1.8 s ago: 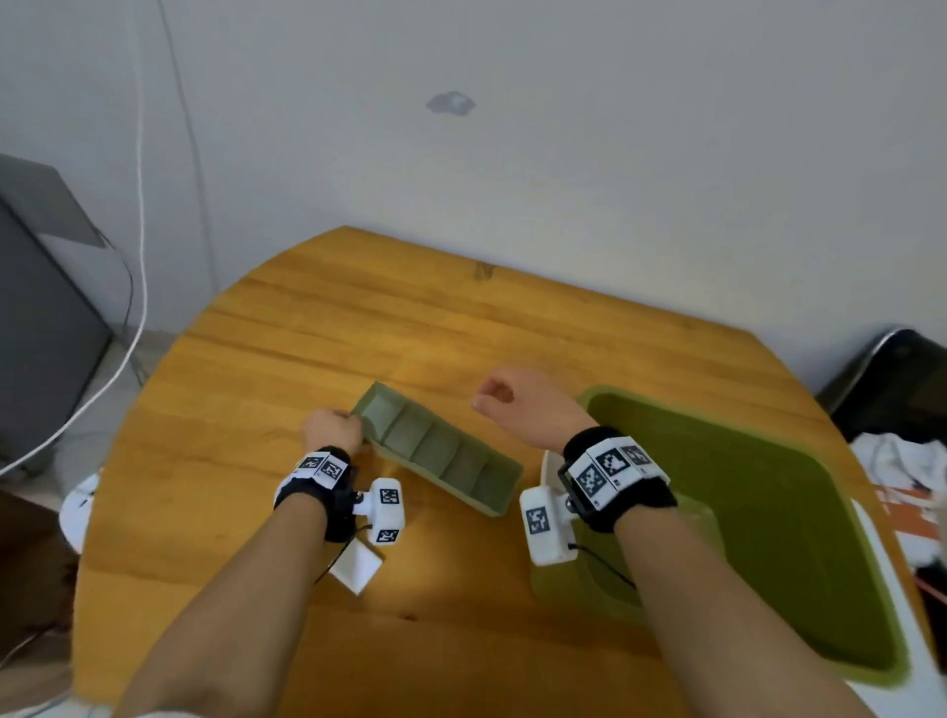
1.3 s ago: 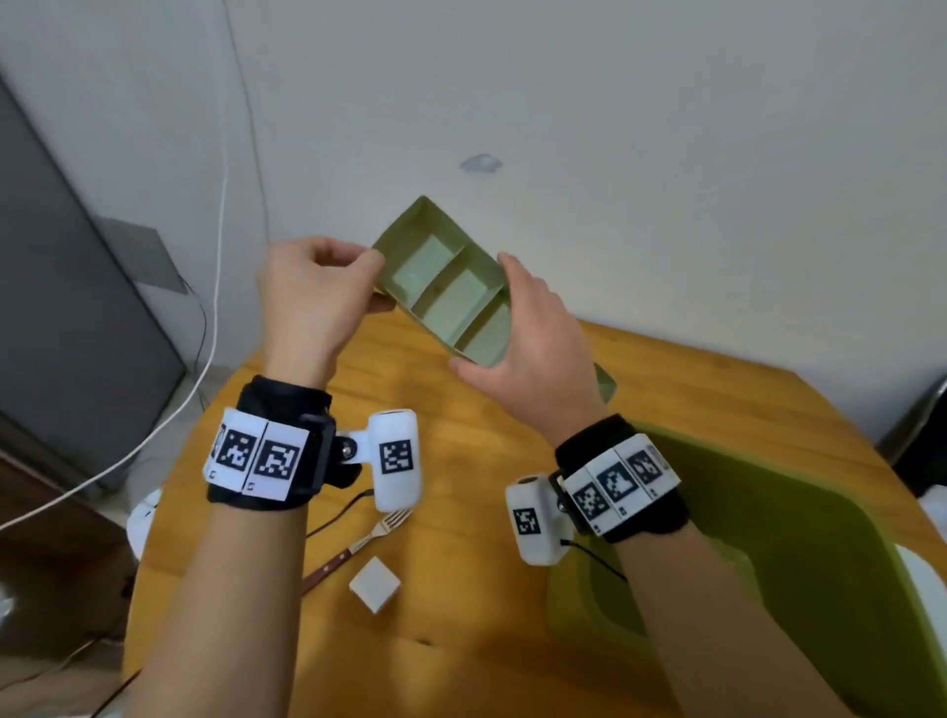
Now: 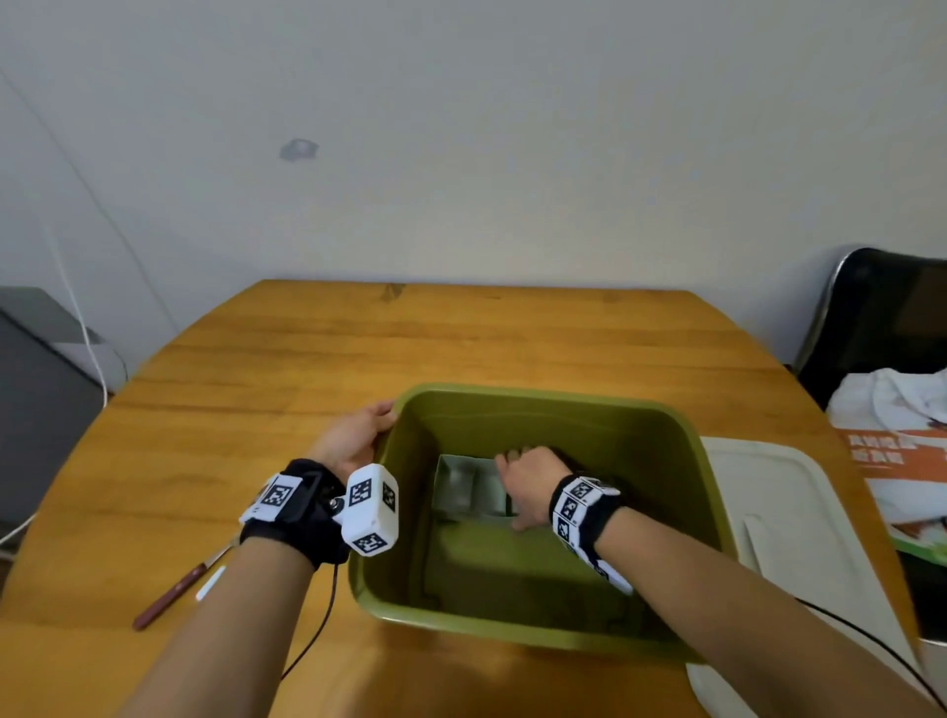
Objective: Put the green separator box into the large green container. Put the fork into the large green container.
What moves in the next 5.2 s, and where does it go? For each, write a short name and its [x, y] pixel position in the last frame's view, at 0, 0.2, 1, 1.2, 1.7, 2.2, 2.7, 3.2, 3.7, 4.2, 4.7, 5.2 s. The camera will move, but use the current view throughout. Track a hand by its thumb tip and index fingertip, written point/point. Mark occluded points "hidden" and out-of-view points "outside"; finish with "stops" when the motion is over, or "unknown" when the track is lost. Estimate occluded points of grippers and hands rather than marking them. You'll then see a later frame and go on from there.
fork with red-brown handle: [200, 571] [200, 571] [200, 571] [200, 571] [200, 571] [216, 553] [221, 507] [292, 358] [466, 418] [480, 544] [473, 536] [465, 532]
left hand: [393, 421]/[408, 410] [390, 421]/[405, 407] [351, 419]/[368, 416] [343, 426]/[358, 421] [271, 410]/[292, 404] [223, 533]/[217, 538] [223, 514]/[213, 524] [293, 321]/[277, 318] [377, 395]/[381, 378] [375, 416]/[377, 405] [372, 415]/[372, 404] [373, 416]/[380, 409]
right hand: [500, 524]/[496, 445] [506, 518]/[500, 452] [485, 511]/[519, 482] [465, 501]/[491, 463] [439, 477]/[459, 465] [370, 453]/[401, 450] [355, 445]/[388, 452] [316, 349]/[323, 369] [469, 420]/[475, 438] [490, 554]/[500, 544] [490, 533]/[495, 538] [489, 536]/[489, 534]

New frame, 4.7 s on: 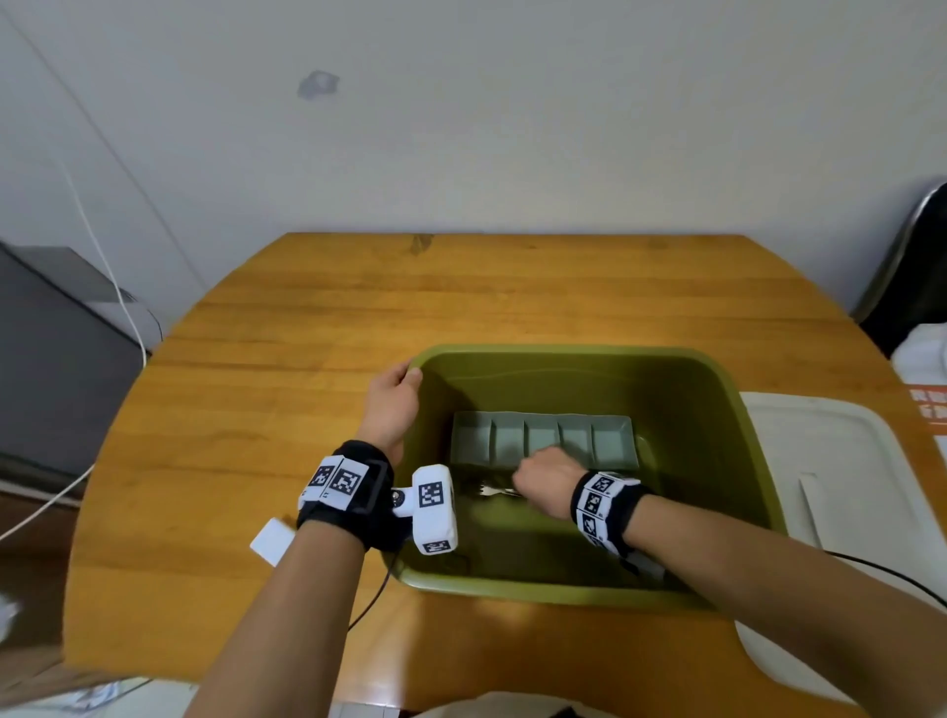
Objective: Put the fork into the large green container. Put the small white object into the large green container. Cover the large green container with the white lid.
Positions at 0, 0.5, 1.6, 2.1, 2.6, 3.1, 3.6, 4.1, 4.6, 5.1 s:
fork with red-brown handle: [518, 493] [509, 489] [482, 498] stops
small white block: [274, 542] [274, 542] [275, 441] [429, 365] [515, 497] [494, 534] stops
white plastic lid: [826, 518] [826, 518] [826, 518] [826, 518] [826, 518] [826, 518] [826, 518] [826, 518] [826, 518] [849, 548]
left hand: [414, 372]/[411, 361] [415, 373]/[421, 366] [272, 416]/[277, 412] [419, 338]/[426, 322] [406, 379]/[429, 391] [407, 381]/[415, 380] [407, 384]/[419, 383] [581, 325]/[569, 313] [636, 350]/[635, 344] [639, 350]/[638, 342]
right hand: [535, 490]/[540, 495] [534, 493]/[534, 490] [414, 388]/[427, 397] [414, 377]/[416, 327] [532, 526]/[496, 486] [512, 523]/[491, 523] [512, 527]/[469, 480] [670, 357]/[668, 342] [878, 406]/[869, 406] [821, 511]/[832, 510]

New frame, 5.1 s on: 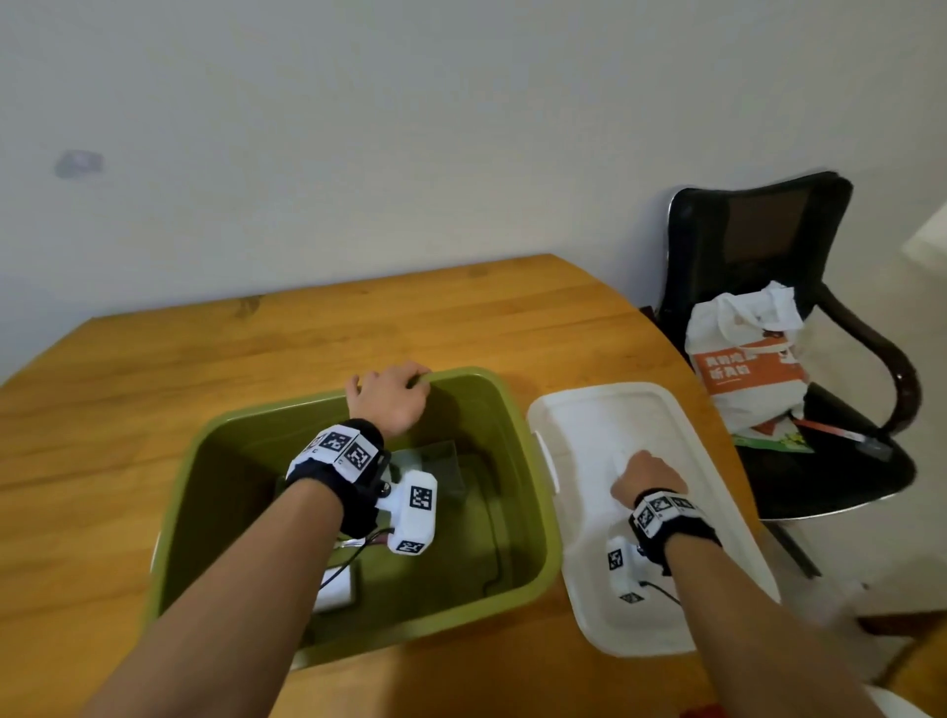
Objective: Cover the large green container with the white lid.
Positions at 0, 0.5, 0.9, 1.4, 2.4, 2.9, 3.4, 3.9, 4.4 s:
white plastic lid: [645, 511] [648, 419] [494, 387] [327, 512] [341, 514] [352, 507] [355, 509] [345, 513] [348, 513]
left hand: [424, 377]/[430, 369] [426, 382]/[434, 372] [279, 335]/[310, 334] [126, 455]/[165, 446] [196, 517]/[177, 547] [199, 512]/[181, 540] [200, 512]/[186, 527] [198, 513]/[185, 532] [195, 513]/[190, 525]
right hand: [623, 484]/[635, 480] [625, 394]/[656, 399] [496, 346]/[506, 321] [332, 491]/[317, 462] [361, 507]/[341, 486] [384, 448]/[390, 430] [504, 467]/[548, 452] [506, 468]/[527, 472] [509, 466]/[536, 460]

